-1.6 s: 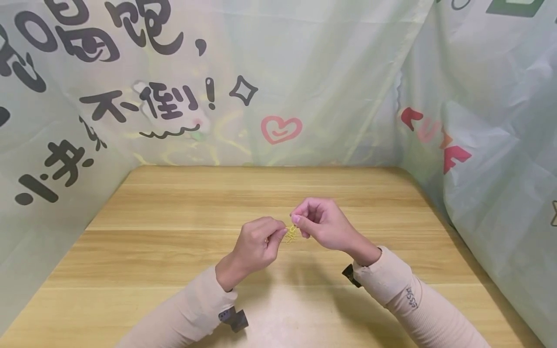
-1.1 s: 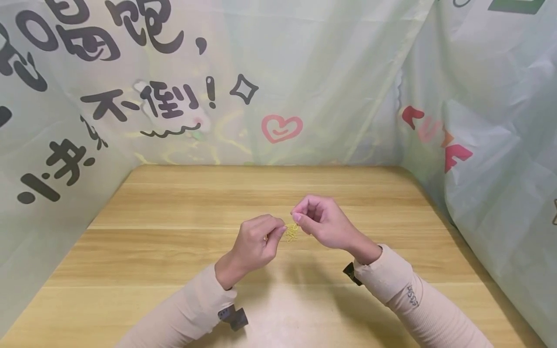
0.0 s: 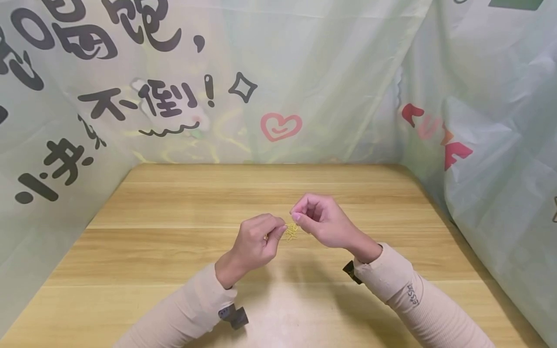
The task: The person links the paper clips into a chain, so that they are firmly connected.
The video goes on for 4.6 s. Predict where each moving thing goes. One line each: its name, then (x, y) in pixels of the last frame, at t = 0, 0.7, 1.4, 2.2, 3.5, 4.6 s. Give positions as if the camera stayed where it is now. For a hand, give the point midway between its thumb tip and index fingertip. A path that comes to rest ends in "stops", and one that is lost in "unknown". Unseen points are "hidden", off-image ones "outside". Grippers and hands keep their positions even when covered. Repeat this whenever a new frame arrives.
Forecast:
yellow paper clip: hidden hidden hidden hidden (300, 197) (296, 218)
right hand: (298, 219) (295, 222) (302, 217) (311, 210) (304, 197) (309, 221)

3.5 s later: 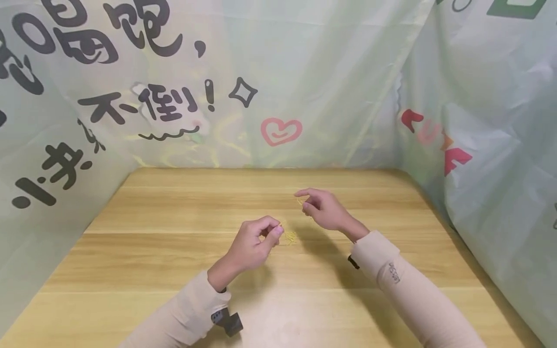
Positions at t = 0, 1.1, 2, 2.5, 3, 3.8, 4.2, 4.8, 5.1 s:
yellow paper clip: (300, 201) (296, 223) (300, 214) (300, 216) (301, 212) (309, 207) (298, 220) (296, 225) (295, 226)
right hand: (304, 202) (309, 226) (306, 216) (306, 215) (305, 211) (306, 215) (303, 216) (301, 220) (301, 221)

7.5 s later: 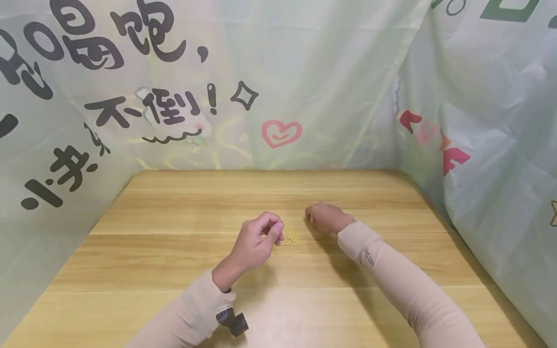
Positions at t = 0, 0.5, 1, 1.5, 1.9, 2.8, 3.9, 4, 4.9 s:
yellow paper clip: hidden hidden (297, 208) (294, 216) (291, 218) (289, 219) (286, 214) (286, 212) hidden
right hand: (316, 224) (316, 223) (298, 212) (294, 220) (293, 223) (292, 225) (293, 214) (298, 207) (296, 234)

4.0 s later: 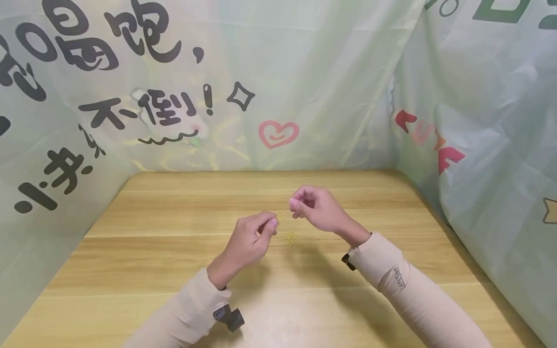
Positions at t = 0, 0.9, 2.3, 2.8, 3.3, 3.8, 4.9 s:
right hand: (295, 207) (294, 234) (309, 234) (302, 227) (297, 210) stops

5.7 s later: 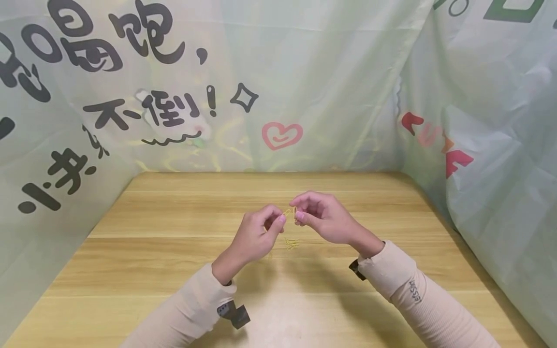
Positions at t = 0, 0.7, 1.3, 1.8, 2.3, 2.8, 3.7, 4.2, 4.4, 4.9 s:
yellow paper clip: (295, 212) (298, 206) (300, 211) (297, 214) (297, 218) (295, 215) (283, 211) stops
right hand: (298, 213) (302, 206) (304, 206) (301, 209) (301, 213) (300, 218) (293, 207) (299, 223) (299, 233) (301, 242)

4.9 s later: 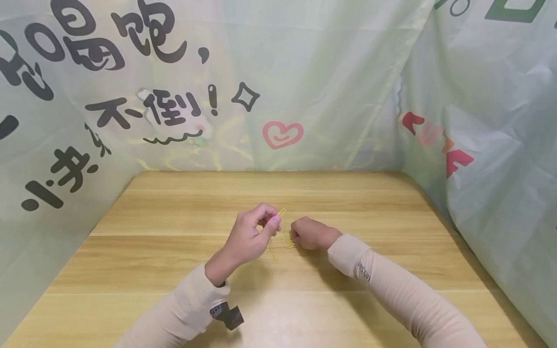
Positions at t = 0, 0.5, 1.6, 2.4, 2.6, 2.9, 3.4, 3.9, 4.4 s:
yellow paper clip: hidden (295, 236) (299, 208) (296, 201) (300, 204) (295, 209) (291, 212) stops
right hand: (301, 241) (303, 233) (304, 210) (303, 200) (303, 199) (299, 203) (296, 206) (296, 207) (295, 214)

